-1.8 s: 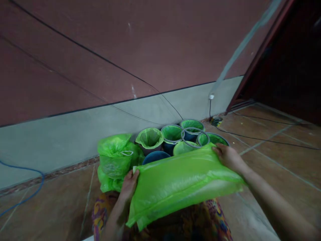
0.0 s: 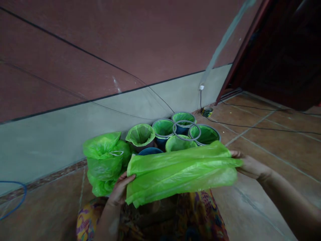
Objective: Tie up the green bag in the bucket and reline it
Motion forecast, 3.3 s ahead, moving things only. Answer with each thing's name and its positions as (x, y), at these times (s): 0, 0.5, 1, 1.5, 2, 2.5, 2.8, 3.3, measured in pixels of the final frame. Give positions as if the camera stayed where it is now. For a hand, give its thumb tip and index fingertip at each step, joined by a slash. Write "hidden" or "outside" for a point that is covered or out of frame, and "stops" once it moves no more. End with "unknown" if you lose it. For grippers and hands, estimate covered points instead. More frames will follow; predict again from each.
green plastic bin liner: (180, 173) (154, 167) (141, 172) (154, 168) (152, 161) (155, 163) (155, 167) (152, 168)
left hand: (137, 177)/(137, 172) (108, 172)/(114, 171) (137, 164)/(136, 167) (150, 164)/(151, 164) (143, 167)/(147, 165) (138, 162)/(141, 161) (137, 165)/(139, 162) (129, 167)/(130, 163)
right hand: (226, 163)/(222, 162) (193, 156)/(194, 159) unknown

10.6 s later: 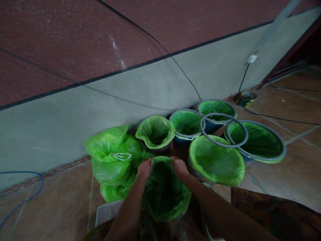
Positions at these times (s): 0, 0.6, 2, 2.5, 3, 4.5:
green plastic bin liner: (166, 189) (171, 189) (170, 188) (172, 189) (172, 191) (168, 187)
left hand: (153, 162)/(151, 160) (158, 158)/(158, 153) (154, 154)/(155, 153) (163, 159)/(162, 159) (159, 163)/(160, 159) (153, 158)/(153, 161)
right hand: (173, 162)/(171, 161) (171, 154)/(170, 153) (183, 166)/(185, 159) (170, 158)/(170, 161) (172, 164)/(170, 156) (168, 158)/(167, 157)

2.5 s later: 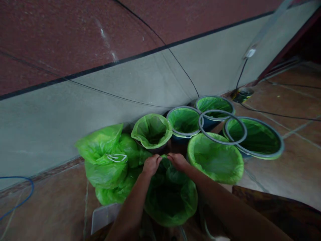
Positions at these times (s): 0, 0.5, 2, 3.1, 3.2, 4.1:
green plastic bin liner: (171, 191) (170, 192) (166, 189) (164, 188) stops
gray plastic bucket ring: (223, 127) (223, 127) (223, 127) (229, 129) (229, 129) (162, 181)
left hand: (160, 159)/(160, 160) (157, 164)/(157, 160) (151, 159)/(150, 162) (136, 182)/(135, 177) (133, 181)/(132, 175) (133, 182)/(137, 185)

